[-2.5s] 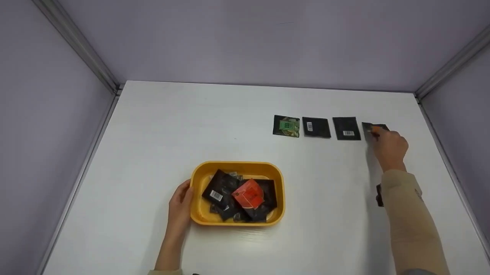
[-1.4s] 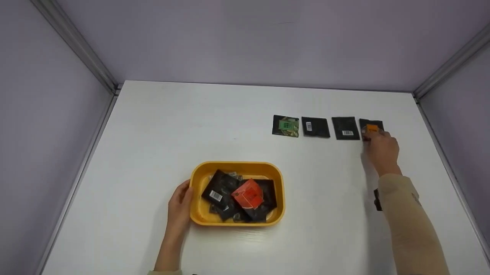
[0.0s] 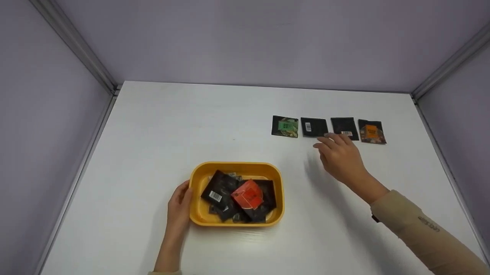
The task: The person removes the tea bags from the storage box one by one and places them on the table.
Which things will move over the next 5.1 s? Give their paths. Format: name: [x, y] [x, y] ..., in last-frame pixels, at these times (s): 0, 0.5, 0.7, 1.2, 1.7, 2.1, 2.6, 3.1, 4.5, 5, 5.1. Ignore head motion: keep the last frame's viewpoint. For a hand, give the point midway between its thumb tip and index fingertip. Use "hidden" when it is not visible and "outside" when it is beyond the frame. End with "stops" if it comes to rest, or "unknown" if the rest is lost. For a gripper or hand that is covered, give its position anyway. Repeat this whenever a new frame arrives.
tea bag with red label: [250, 197] [250, 197] [250, 197] [250, 197] [247, 196] [247, 197] [245, 198] [239, 200] [276, 147] [272, 140] [269, 138]
right hand: [317, 146] [295, 164] [284, 174] [266, 198] [254, 203] [252, 204] [249, 204] [246, 196] [282, 147] [276, 139] [274, 137]

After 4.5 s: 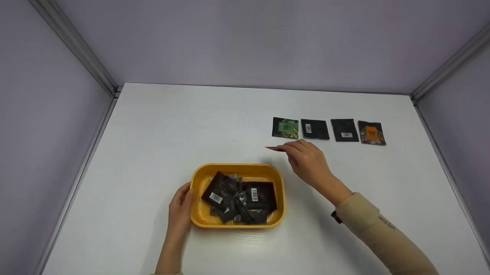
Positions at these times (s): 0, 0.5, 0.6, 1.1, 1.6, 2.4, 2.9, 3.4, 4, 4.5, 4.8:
tea bag with red label: [277, 148] [272, 142] [270, 140] [261, 131] stops
black tea bag with barcode: [220, 191] [220, 191] [220, 191] [220, 191] [220, 191] [220, 191] [220, 191] [220, 191] [214, 197] stops
right hand: [283, 148] [277, 141] [275, 139] [265, 130] [264, 130] [258, 133] [243, 140] [223, 166] [214, 197] stops

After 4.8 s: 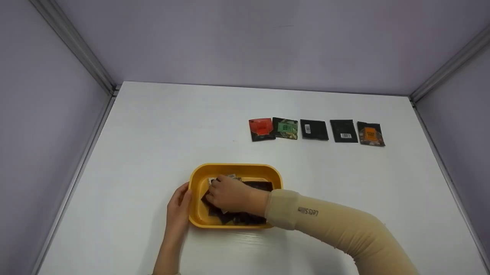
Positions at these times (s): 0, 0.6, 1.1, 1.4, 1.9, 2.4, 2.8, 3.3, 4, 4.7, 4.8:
black tea bag with barcode: [213, 199] [219, 203] [221, 196] [225, 186] [242, 150] [257, 147] [263, 150] stops
right hand: [215, 198] [214, 197] [217, 191] [224, 180] [247, 149] [261, 146] [266, 150] [264, 158] [265, 154] [237, 171] [232, 177]

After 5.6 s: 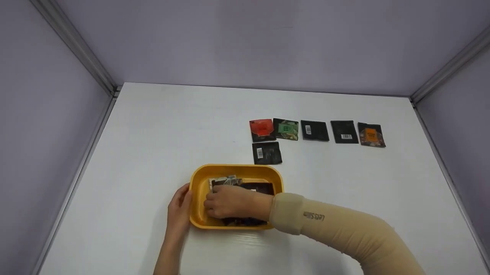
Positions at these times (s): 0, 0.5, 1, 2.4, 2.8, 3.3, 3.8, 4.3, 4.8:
tea bag with green label: [228, 217] [228, 216] [225, 214] [286, 156] [292, 148] [292, 147] [294, 152] [291, 150] [295, 153]
right hand: [215, 207] [215, 206] [215, 202] [286, 157] [295, 147] [292, 149] [288, 155] [284, 153] [265, 163]

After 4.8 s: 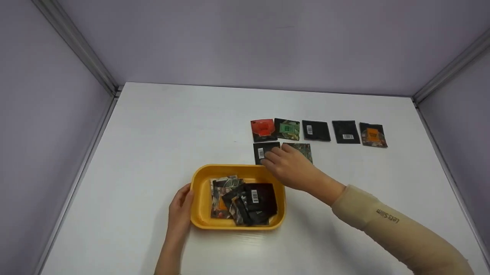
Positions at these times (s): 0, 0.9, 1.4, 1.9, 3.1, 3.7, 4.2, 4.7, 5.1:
tea bag with pale pink floral front: [260, 197] [261, 202] [260, 201] [260, 203] [290, 165] [326, 148] [327, 148] [326, 154] [326, 155]
right hand: [266, 163] [245, 191] [246, 188] [249, 194] [294, 162] [330, 145] [331, 149] [327, 162] [327, 163]

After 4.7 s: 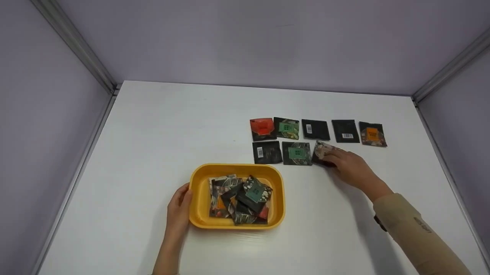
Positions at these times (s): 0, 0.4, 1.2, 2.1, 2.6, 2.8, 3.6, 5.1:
dark tea bag with teal label: [254, 194] [254, 194] [254, 194] [252, 196] [248, 196] [248, 196] [250, 187] [315, 160]
right hand: [327, 161] [326, 163] [284, 158] [250, 190] [249, 199] [250, 200] [251, 179] [324, 158]

